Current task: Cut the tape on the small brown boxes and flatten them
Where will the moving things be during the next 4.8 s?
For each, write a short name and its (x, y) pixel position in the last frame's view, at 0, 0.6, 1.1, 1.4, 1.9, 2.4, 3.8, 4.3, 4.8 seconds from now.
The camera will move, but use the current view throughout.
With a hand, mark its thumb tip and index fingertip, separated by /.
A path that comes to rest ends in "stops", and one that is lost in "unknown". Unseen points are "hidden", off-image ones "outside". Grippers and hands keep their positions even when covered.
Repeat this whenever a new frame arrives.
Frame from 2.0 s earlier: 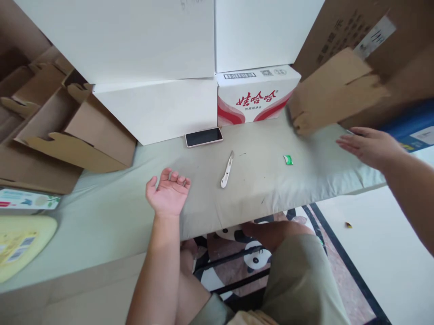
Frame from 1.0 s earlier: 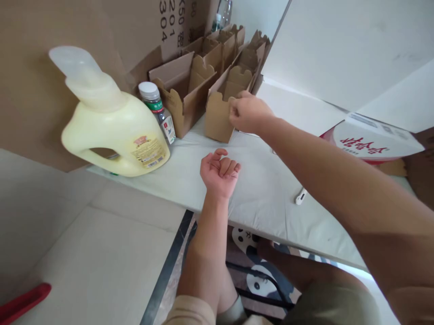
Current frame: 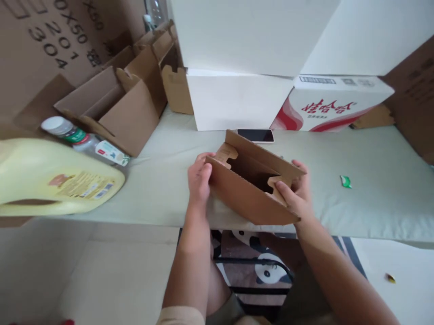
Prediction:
small brown cardboard box: (252, 181) (273, 184) (245, 181) (271, 155) (277, 165) (268, 172) (272, 172) (271, 172) (269, 172)
white utility knife: (275, 173) (275, 173) (275, 173) (275, 173) (275, 173) (275, 173) (296, 207) (299, 206) (291, 207)
left hand: (206, 162)/(220, 169) (234, 158)/(239, 154) (197, 152)/(203, 148) unknown
right hand: (275, 180)/(284, 164) (304, 206)/(285, 200) (280, 206)/(267, 177) (285, 201)/(291, 168) (298, 178)/(288, 157) (278, 180)/(269, 166) (285, 196)/(279, 175) (295, 196)/(277, 176) (286, 190)/(278, 178)

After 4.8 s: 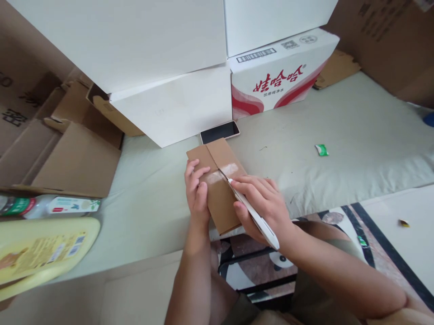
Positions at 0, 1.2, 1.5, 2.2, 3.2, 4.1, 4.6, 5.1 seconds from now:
white utility knife: (252, 212) (247, 208) (255, 214) (250, 211) (255, 211) (242, 212) (248, 212) (243, 205)
right hand: (234, 201)/(226, 188) (232, 197)/(223, 184) (238, 201)/(228, 193) (232, 196)/(224, 187) (239, 199)/(229, 186) (224, 191)/(218, 185) (230, 195)/(221, 186) (225, 188)/(219, 180)

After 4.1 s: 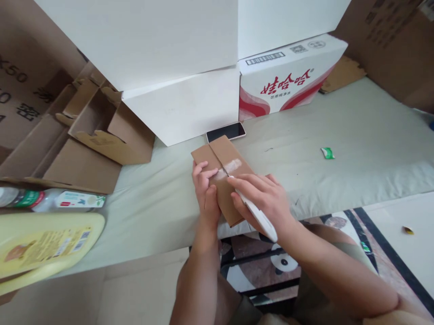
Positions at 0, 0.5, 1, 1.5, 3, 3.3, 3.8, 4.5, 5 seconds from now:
small brown cardboard box: (223, 179) (224, 180) (224, 180) (224, 180) (224, 179) (226, 179) (229, 180) (219, 173) (231, 170)
white utility knife: (253, 209) (255, 211) (248, 205) (256, 203) (260, 216) (272, 216) (270, 176) (275, 161) (275, 161)
left hand: (213, 184)/(217, 174) (214, 183)/(218, 173) (213, 184)/(218, 174) (213, 183)/(218, 171) (212, 182)/(217, 172) (213, 183)/(216, 171) (210, 183)/(213, 172) (174, 185)/(185, 174) (173, 190)/(191, 174)
right hand: (234, 189)/(227, 183) (240, 193)/(231, 184) (235, 186)/(228, 179) (241, 186)/(233, 178) (241, 193)/(233, 194) (251, 196)/(239, 193) (268, 172)/(264, 173) (254, 195)/(244, 179) (251, 200)/(250, 181)

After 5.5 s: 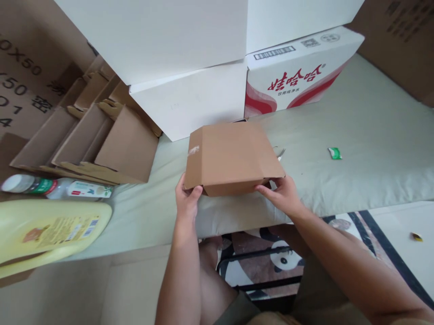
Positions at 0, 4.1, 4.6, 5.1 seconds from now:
small brown cardboard box: (232, 159) (228, 192) (227, 188) (225, 184)
right hand: (253, 185)/(260, 182) (286, 163)/(283, 173) unknown

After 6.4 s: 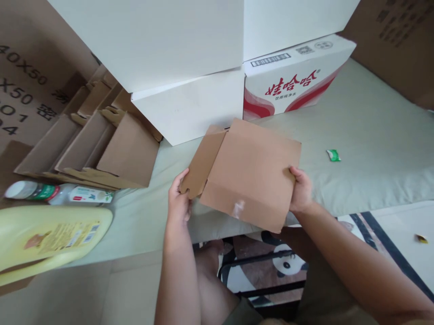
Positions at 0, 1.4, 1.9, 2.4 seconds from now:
small brown cardboard box: (244, 174) (255, 229) (248, 193) (243, 167)
right hand: (288, 165)/(273, 166) (277, 179)/(276, 161) unknown

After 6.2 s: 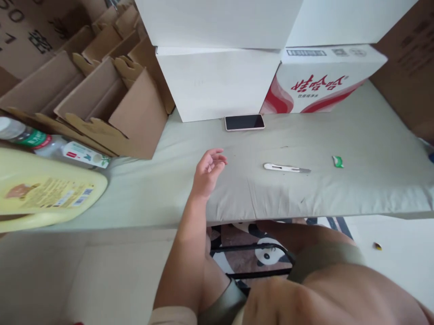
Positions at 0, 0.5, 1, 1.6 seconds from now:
small brown cardboard box: (117, 113) (117, 113) (126, 113) (217, 167)
left hand: (225, 163)/(222, 153) (206, 162)/(205, 155) unknown

